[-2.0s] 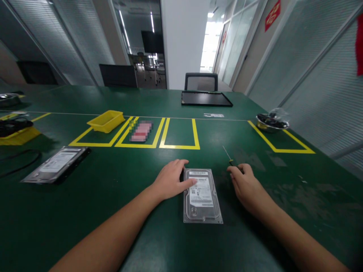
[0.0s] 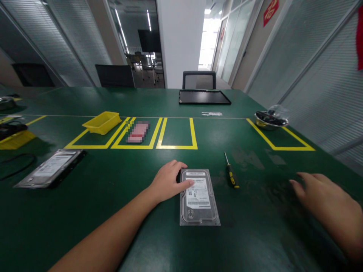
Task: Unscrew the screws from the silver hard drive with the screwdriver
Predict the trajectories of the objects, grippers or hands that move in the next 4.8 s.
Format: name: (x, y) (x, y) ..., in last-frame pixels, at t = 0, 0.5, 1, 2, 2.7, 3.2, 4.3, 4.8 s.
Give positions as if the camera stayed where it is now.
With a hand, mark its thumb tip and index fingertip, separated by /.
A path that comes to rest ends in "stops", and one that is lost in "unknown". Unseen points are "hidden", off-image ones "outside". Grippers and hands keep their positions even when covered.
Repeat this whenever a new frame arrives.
right hand: (292, 182)/(297, 180) (296, 176)/(301, 184) (298, 173)/(300, 179) (301, 159)/(302, 163) (205, 172)/(206, 180) (207, 171)/(202, 169) (210, 167)/(209, 170) (209, 166)/(209, 169)

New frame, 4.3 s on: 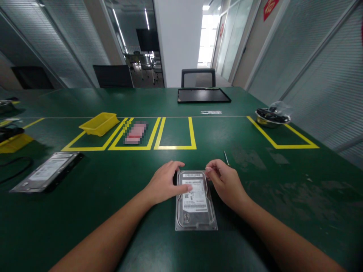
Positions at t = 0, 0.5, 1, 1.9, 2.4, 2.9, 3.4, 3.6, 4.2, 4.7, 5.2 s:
black and yellow screwdriver: (227, 162) (227, 162) (227, 162) (227, 162) (227, 162) (227, 162) (227, 162) (227, 162) (227, 162) (229, 166) (234, 166)
left hand: (191, 187)/(186, 167) (191, 187)/(186, 166) (192, 188)/(186, 166) (191, 188)/(186, 167) (191, 188)/(186, 167) (192, 187)/(187, 167) (192, 187)/(187, 167) (192, 187)/(187, 167) (192, 187)/(187, 167) (192, 187)/(188, 166) (193, 184)/(194, 167)
right hand: (208, 168)/(207, 171) (207, 167)/(207, 170) (208, 169)/(205, 170) (207, 171)/(205, 173) (205, 172)/(204, 173) (205, 172)/(205, 171) (206, 172)/(205, 172) (206, 172)/(205, 172) (207, 169)/(206, 167) (230, 168)/(234, 166) (234, 177)/(231, 171)

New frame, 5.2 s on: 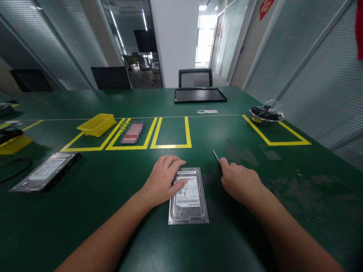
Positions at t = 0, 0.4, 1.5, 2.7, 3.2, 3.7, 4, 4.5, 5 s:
black and yellow screwdriver: (220, 161) (224, 156) (226, 137) (205, 143) (200, 146) stops
left hand: (185, 179)/(186, 163) (185, 180)/(196, 170) (193, 181)/(196, 172) (193, 177)/(198, 170) stops
right hand: (225, 173)/(223, 168) (228, 159)/(229, 159) (239, 127)/(241, 119) (206, 133)/(198, 124) (201, 136)/(196, 132) stops

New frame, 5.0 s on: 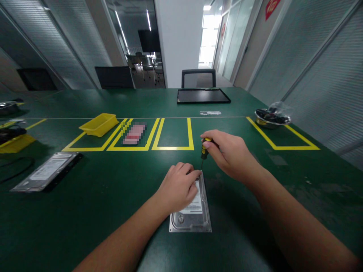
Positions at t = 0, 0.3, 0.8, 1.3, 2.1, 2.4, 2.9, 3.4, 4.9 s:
black and yellow screwdriver: (204, 153) (208, 151) (236, 153) (245, 164) (249, 162) (248, 163) (245, 163) (242, 166) (242, 166)
left hand: (195, 182)/(202, 174) (195, 182)/(201, 174) (199, 179)/(200, 176) (200, 168)/(198, 171) (201, 170)/(196, 167) (202, 167)/(196, 167) (192, 159)/(194, 157) (195, 159)/(196, 161) (201, 174)/(205, 174)
right hand: (206, 143)/(201, 139) (210, 140)/(206, 137) (240, 134)/(239, 133) (261, 150)/(256, 148) (264, 151)/(261, 145) (262, 151)/(260, 146) (259, 152)/(257, 146) (257, 154)/(256, 146) (257, 155)/(257, 147)

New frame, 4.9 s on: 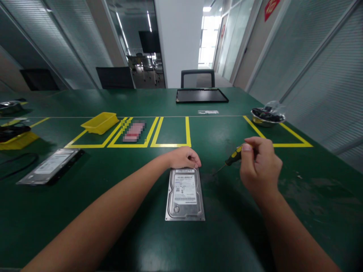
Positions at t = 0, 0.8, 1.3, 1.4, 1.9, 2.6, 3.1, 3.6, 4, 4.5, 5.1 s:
black and yellow screwdriver: (233, 158) (235, 158) (234, 158) (235, 158) (235, 159) (232, 159) (226, 155) (208, 140) (203, 142) (199, 144) (198, 145)
left hand: (196, 167)/(200, 168) (197, 169)/(201, 169) (197, 169)/(200, 169) (197, 169)/(200, 168) (199, 169)/(200, 168) (199, 171)/(197, 164) (196, 177)/(197, 170) stops
right hand: (246, 147)/(246, 140) (248, 147)/(249, 140) (248, 147)/(249, 140) (248, 147)/(248, 140) (248, 147)/(248, 140) (245, 148)/(244, 140) (237, 145)/(236, 138) (213, 125)/(212, 124) (205, 128)/(204, 129) (200, 131)/(200, 133) (199, 132)/(199, 135)

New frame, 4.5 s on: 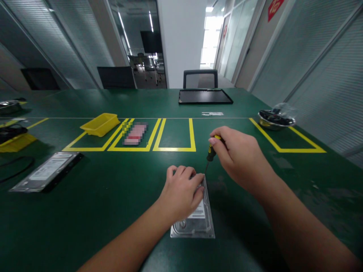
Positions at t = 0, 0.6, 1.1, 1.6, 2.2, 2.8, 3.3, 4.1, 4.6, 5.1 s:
black and yellow screwdriver: (211, 153) (210, 154) (211, 154) (212, 153) (213, 154) (213, 156) (211, 159) (212, 158) (209, 158) (204, 162)
left hand: (202, 187)/(205, 179) (203, 187)/(205, 179) (203, 187)/(205, 180) (202, 187)/(205, 179) (203, 187)/(205, 179) (199, 186)/(201, 182) (199, 186)/(203, 180) (212, 209)/(201, 173) (210, 206)/(200, 172) (207, 204)/(198, 172)
right hand: (213, 139)/(211, 141) (211, 140)/(210, 142) (212, 140)/(211, 142) (213, 138)/(213, 139) (214, 140)/(213, 142) (212, 144)/(220, 147) (214, 147)/(217, 152) (218, 149)/(209, 148) (214, 149)/(207, 148) (205, 152)/(201, 151)

